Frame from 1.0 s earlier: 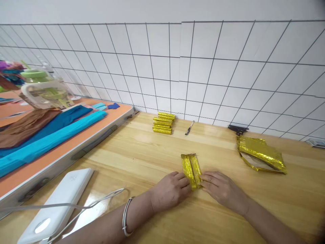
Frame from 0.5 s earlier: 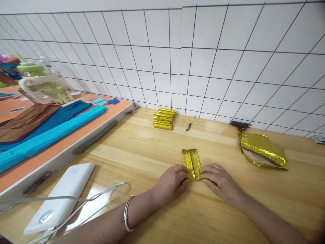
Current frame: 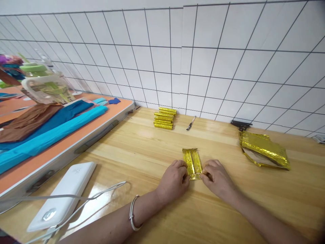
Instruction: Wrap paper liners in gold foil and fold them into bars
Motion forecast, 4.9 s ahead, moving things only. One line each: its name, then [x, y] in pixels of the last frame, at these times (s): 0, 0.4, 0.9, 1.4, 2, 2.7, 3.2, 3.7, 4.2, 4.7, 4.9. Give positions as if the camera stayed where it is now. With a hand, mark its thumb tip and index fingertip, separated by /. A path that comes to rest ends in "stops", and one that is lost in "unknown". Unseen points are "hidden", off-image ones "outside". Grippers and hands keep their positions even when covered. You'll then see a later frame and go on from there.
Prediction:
left hand: [186, 176]/[187, 180] [194, 185]/[197, 182] [190, 192]/[197, 189] [190, 221]/[200, 192] [180, 174]/[185, 153] [178, 167]/[184, 153] [175, 170]/[182, 168] [176, 170]/[181, 168] [177, 169]/[182, 167] [179, 167]/[180, 166] [181, 165]/[180, 165]
right hand: [203, 174]/[205, 178] [204, 175]/[206, 177] [211, 174]/[207, 173] [205, 194]/[199, 178] [204, 173]/[198, 169] [204, 177]/[199, 167] [208, 177]/[203, 172] [208, 177]/[202, 173] [209, 177]/[203, 171] [207, 174]/[204, 174] [204, 169]/[204, 168]

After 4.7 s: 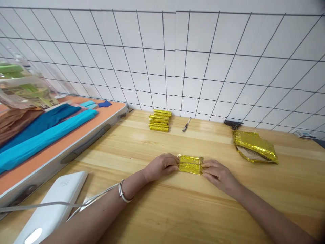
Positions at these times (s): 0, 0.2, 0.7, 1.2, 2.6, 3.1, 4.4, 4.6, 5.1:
left hand: [178, 169]/[179, 168] [180, 168]/[179, 167] [179, 167]/[182, 165] [179, 167]/[183, 164] [179, 168]/[183, 166] [178, 170]/[182, 165] [177, 170]/[179, 169] [176, 171]/[177, 172] [177, 171]/[175, 174]
right hand: [206, 174]/[203, 175] [203, 169]/[202, 169] [205, 158]/[202, 156] [202, 158]/[201, 157] [203, 166]/[199, 162] [204, 176]/[200, 162] [205, 177]/[200, 169] [205, 175]/[200, 170] [207, 175]/[201, 170]

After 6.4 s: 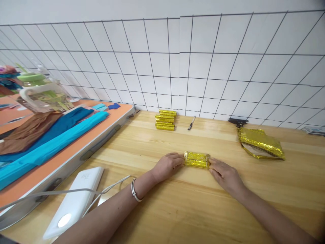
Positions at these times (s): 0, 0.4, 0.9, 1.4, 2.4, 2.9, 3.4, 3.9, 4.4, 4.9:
left hand: [183, 165]/[186, 166] [184, 160]/[185, 165] [183, 161]/[182, 164] [185, 165]/[184, 165] [183, 161]/[182, 163] [184, 161]/[182, 163] [184, 161]/[181, 162] [187, 167]/[195, 167] [190, 172]/[193, 171] [200, 178]/[200, 169]
right hand: [213, 170]/[209, 169] [213, 169]/[211, 171] [212, 167]/[212, 169] [211, 168]/[211, 167] [212, 164]/[213, 168] [211, 164]/[214, 167] [211, 165]/[213, 167] [211, 167]/[210, 166] [211, 167]/[207, 166] [208, 175]/[202, 167]

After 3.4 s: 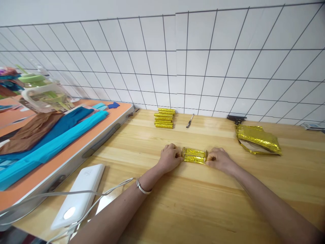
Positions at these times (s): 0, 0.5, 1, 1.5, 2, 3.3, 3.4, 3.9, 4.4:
left hand: [182, 158]/[179, 159] [185, 163]/[192, 163] [187, 168]/[190, 167] [196, 173]/[197, 165] [199, 178]/[201, 163] [190, 171]/[195, 164] [184, 169]/[193, 162] [179, 166]/[188, 164] [183, 163]/[188, 161]
right hand: [208, 161]/[210, 163] [209, 163]/[207, 162] [208, 163]/[204, 162] [205, 171]/[199, 163] [217, 170]/[208, 163] [210, 172]/[205, 164] [212, 172]/[206, 164] [211, 170]/[206, 165] [209, 165]/[207, 165]

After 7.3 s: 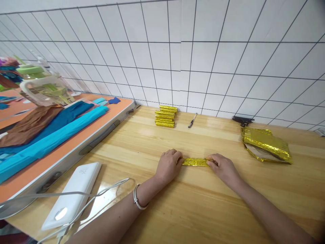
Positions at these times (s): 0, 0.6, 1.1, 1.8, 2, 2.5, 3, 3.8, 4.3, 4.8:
left hand: [183, 159]/[181, 160] [182, 159]/[180, 160] [182, 158]/[180, 160] [183, 158]/[181, 158] [182, 158]/[181, 159] [178, 160]/[182, 160] [182, 162]/[184, 157] [183, 167]/[186, 165] [182, 166]/[182, 169] [181, 162]/[184, 164]
right hand: [210, 162]/[207, 161] [209, 158]/[209, 161] [209, 158]/[208, 161] [208, 158]/[208, 158] [208, 159]/[208, 159] [209, 168]/[207, 167] [217, 172]/[213, 173] stops

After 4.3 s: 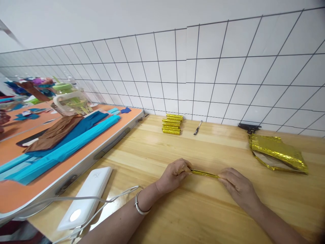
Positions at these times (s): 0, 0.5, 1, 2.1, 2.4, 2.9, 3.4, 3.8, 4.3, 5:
folded gold foil wrapper: [205, 174] [205, 172] [203, 176] [199, 177] [201, 177] [204, 177] [203, 176] [204, 176] [204, 172] [205, 169]
left hand: [189, 172]/[189, 175] [188, 168]/[191, 170] [192, 181]/[188, 183] [213, 206]/[209, 181] [207, 209]/[203, 179] [198, 176]/[197, 177] [199, 176]/[196, 174] [199, 172]/[196, 174] [195, 168]/[194, 174] [193, 163]/[194, 168]
right hand: [224, 180]/[219, 179] [226, 180]/[219, 179] [224, 186]/[215, 183] [207, 192]/[203, 175] [209, 199]/[205, 178] [213, 181]/[212, 182] [208, 177]/[207, 176] [207, 171]/[208, 176] [214, 171]/[209, 173] [217, 169]/[212, 173]

